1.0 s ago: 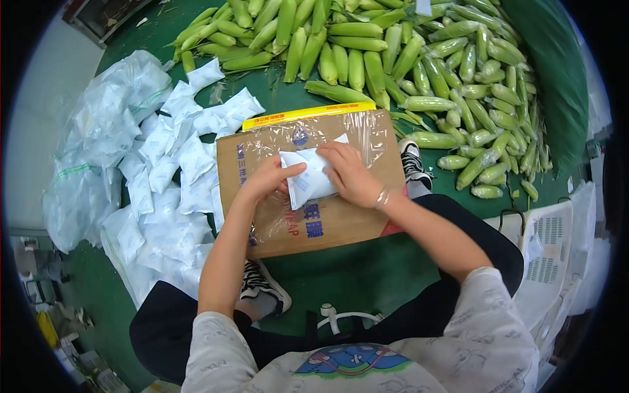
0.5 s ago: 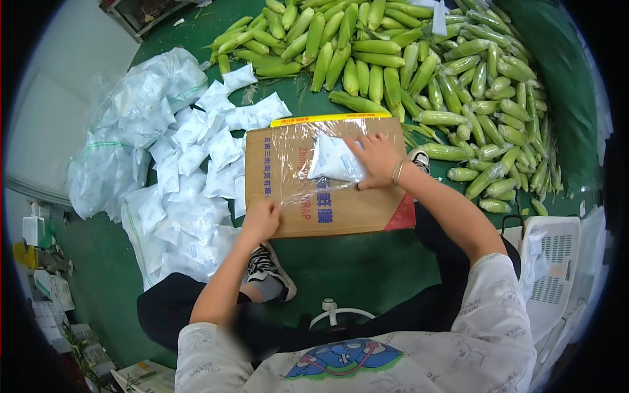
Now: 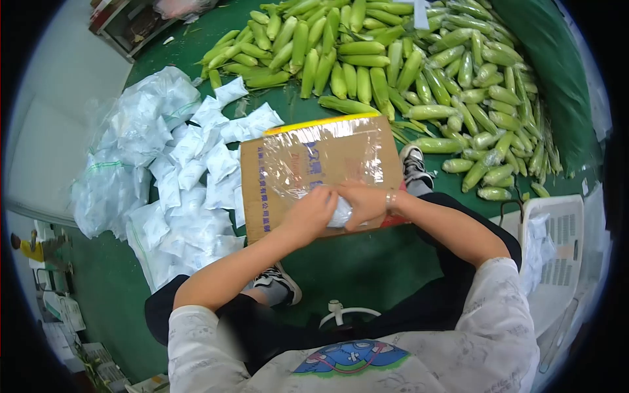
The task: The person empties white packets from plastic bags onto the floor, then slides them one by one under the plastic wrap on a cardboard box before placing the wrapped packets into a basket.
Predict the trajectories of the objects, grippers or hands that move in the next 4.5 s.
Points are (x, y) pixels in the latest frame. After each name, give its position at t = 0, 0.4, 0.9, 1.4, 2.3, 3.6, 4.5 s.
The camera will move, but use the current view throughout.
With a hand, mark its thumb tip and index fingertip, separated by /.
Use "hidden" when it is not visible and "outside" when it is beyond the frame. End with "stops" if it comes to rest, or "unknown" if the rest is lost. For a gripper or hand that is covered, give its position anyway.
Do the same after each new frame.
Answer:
white packet: (337, 209) (347, 219) (320, 245) (331, 205) (350, 276) hidden hidden
left hand: (332, 220)/(335, 196) (331, 239)/(338, 209) (338, 241)/(340, 211) (332, 192)/(318, 182) (311, 267)/(323, 250) (236, 142)/(230, 149) (328, 175)/(340, 161)
right hand: (348, 231)/(329, 195) (353, 192)/(352, 191) (349, 252)/(340, 213) (319, 176)/(316, 178) (377, 246)/(401, 224) (549, 229)/(545, 231) (389, 184)/(388, 185)

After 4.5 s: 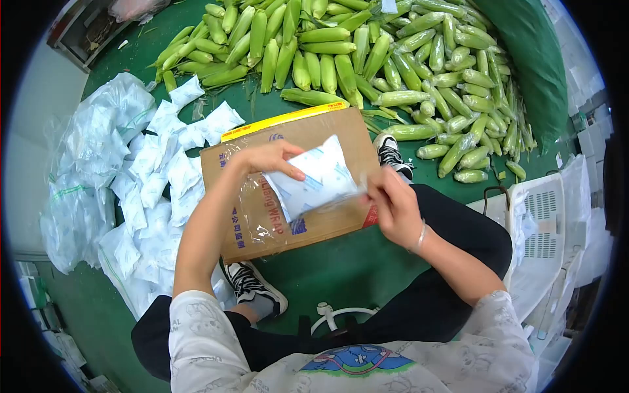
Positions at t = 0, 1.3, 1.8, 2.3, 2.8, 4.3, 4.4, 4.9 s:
white packet: (313, 179) (323, 223) (330, 243) (322, 238) (335, 269) (404, 290) (437, 280) hidden
clear plastic wrap: (295, 182) (291, 168) (294, 173) (294, 174) (306, 182) (294, 178) stops
left hand: (302, 181)/(313, 163) (316, 242)/(317, 211) (316, 263)/(323, 232) (325, 261)/(314, 224) (345, 245)/(336, 257) (410, 308)/(389, 297) (421, 306)/(413, 275) (139, 214)/(119, 228)
right hand: (376, 190)/(375, 193) (340, 239)/(324, 208) (339, 219)/(335, 216) (349, 255)/(327, 235) (298, 217)/(281, 201) (429, 263)/(415, 273) (468, 243)/(448, 257) (546, 250)/(540, 247)

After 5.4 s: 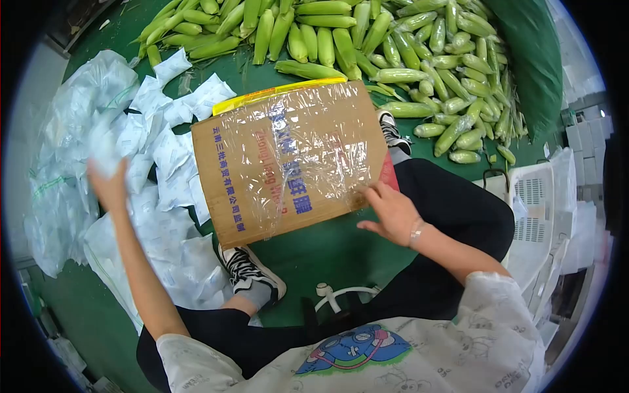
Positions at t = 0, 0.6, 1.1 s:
white packet: (103, 147) (334, 171) (312, 181)
clear plastic wrap: (293, 152) (287, 137) (280, 140)
left hand: (122, 159)/(91, 158) (321, 201)/(332, 145) (277, 233)/(264, 234)
right hand: (366, 217)/(366, 194) (345, 152)/(345, 142) (349, 180)/(306, 146)

